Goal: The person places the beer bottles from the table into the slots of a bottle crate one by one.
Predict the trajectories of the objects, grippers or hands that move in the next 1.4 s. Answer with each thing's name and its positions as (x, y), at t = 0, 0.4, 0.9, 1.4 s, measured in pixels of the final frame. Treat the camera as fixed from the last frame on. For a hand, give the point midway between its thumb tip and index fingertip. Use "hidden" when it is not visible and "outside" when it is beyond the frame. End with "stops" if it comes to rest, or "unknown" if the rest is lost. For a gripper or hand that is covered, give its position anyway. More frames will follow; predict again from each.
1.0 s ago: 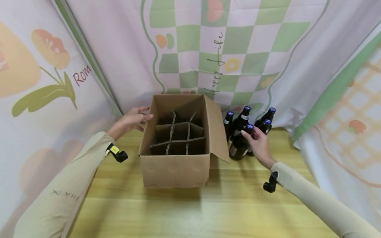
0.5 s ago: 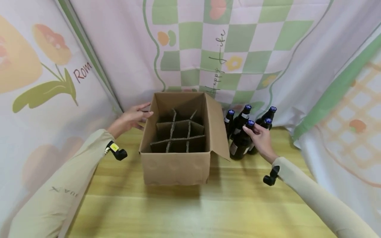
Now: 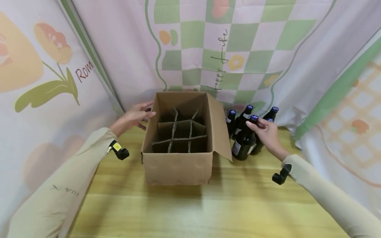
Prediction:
dark beer bottle with blue cap: (244, 140) (246, 135) (246, 128) (248, 111)
right hand: (264, 126) (265, 116) (268, 99) (268, 78)

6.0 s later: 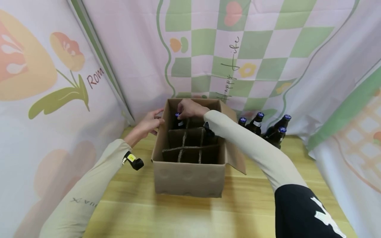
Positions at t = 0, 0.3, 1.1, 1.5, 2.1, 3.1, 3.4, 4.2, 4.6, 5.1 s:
dark beer bottle with blue cap: (241, 124) (241, 124) (241, 124) (241, 124) (241, 124) (242, 135) (243, 136) (247, 143) (249, 141) (251, 137)
right hand: (187, 116) (197, 106) (234, 102) (249, 112) (250, 120) (247, 122) (247, 123) (256, 119) (258, 114) (262, 106)

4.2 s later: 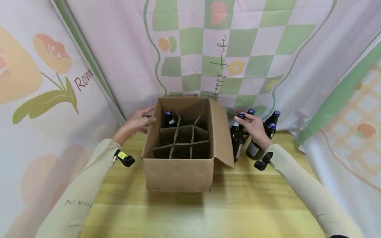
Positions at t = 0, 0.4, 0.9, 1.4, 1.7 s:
dark beer bottle with blue cap: (237, 138) (238, 136) (240, 131) (244, 128) (248, 117)
right hand: (246, 115) (248, 110) (251, 102) (254, 98) (260, 86)

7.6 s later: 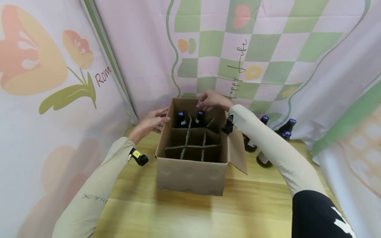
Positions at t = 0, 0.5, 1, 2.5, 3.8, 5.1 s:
right hand: (205, 106) (215, 102) (226, 99) (258, 116) (266, 118) (260, 118)

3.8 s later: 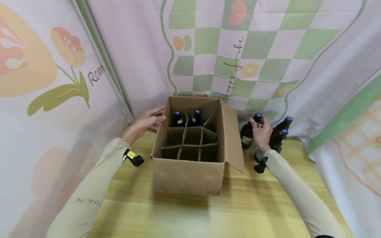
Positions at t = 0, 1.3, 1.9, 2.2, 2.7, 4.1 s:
dark beer bottle with blue cap: (249, 132) (247, 131) (247, 136) (248, 134) (249, 132) (261, 114)
right hand: (262, 116) (257, 116) (258, 116) (259, 114) (260, 110) (280, 88)

